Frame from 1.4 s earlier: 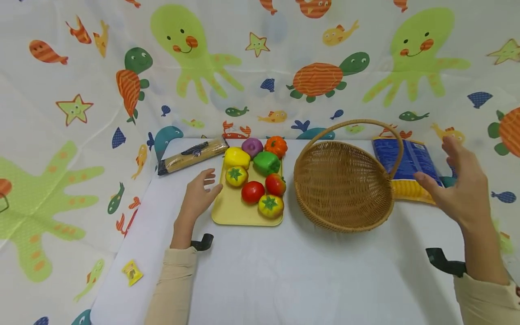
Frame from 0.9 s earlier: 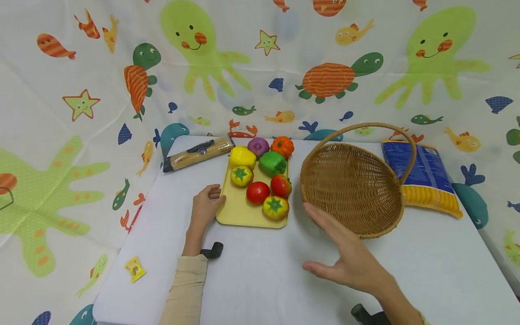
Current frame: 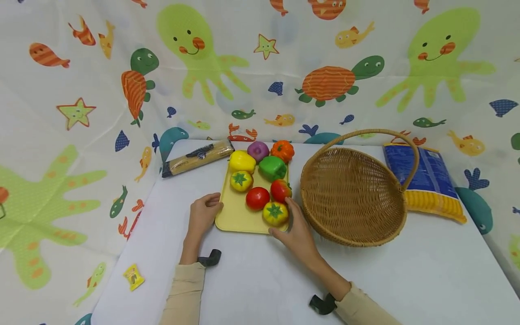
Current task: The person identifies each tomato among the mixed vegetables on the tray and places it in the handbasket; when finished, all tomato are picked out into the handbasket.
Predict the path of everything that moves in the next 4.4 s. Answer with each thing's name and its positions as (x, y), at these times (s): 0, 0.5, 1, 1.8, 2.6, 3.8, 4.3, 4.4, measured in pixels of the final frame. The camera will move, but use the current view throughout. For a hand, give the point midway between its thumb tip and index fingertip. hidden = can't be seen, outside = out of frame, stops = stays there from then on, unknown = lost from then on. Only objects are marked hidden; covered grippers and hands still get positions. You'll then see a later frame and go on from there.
yellow-red tomato with green star top: (275, 214) (275, 213) (274, 215) (279, 223) (333, 184) (324, 186) (323, 192) (323, 193)
right hand: (273, 214) (272, 214) (272, 215) (275, 225) (331, 184) (321, 185) (320, 191) (319, 192)

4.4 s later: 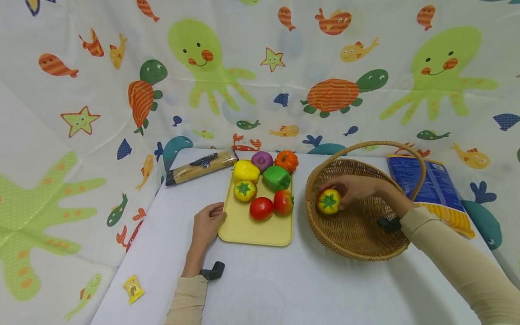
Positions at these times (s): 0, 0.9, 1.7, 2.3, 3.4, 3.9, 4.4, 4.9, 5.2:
right hand: (325, 200) (328, 205) (329, 203) (331, 193) (268, 235) (254, 224) (265, 207) (273, 195) (275, 192)

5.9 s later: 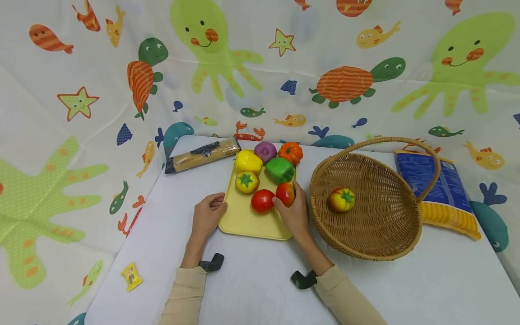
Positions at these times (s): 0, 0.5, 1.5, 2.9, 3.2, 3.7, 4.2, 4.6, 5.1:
red tomato with yellow shoulders: (285, 194) (285, 194) (273, 200) (346, 210) (348, 199) (337, 187) (329, 184) (328, 186) (327, 190)
right hand: (281, 189) (280, 189) (268, 192) (341, 206) (343, 195) (333, 183) (324, 182) (323, 184) (323, 189)

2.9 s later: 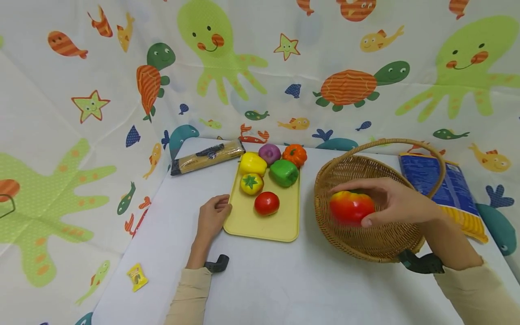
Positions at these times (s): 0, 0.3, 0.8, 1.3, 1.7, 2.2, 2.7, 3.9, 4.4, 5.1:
red tomato with yellow shoulders: (351, 209) (353, 198) (342, 187) (334, 185) (333, 187) (332, 191) (333, 194) (349, 202) stops
right hand: (345, 206) (348, 196) (337, 185) (328, 183) (327, 185) (327, 190) (328, 195) (333, 190) (323, 203) (256, 228)

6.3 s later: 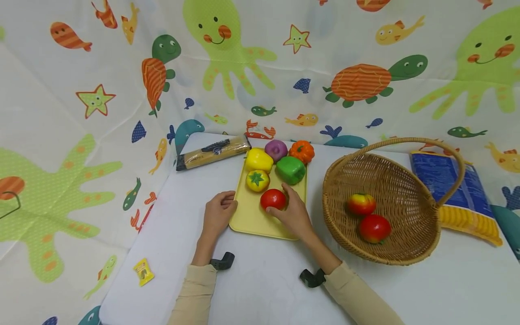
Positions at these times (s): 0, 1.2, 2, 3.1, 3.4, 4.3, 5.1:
plain red tomato: (273, 200) (270, 201) (288, 215) (360, 189) (359, 182) (343, 186) (342, 191)
right hand: (270, 196) (264, 199) (282, 214) (357, 186) (356, 180) (337, 185) (337, 189)

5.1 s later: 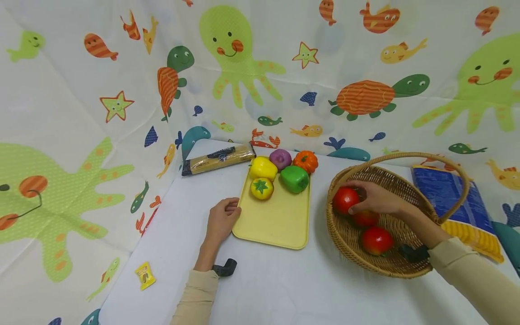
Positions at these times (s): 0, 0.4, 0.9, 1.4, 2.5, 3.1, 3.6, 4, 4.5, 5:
yellow-red tomato with green star top: (262, 189) (262, 189) (262, 189) (262, 189) (262, 189) (262, 188) (261, 188) (263, 188) (251, 199) (315, 229)
right hand: (340, 199) (341, 200) (350, 192) (334, 218) (263, 190) (258, 186) (257, 185) (258, 186) (245, 196) (309, 226)

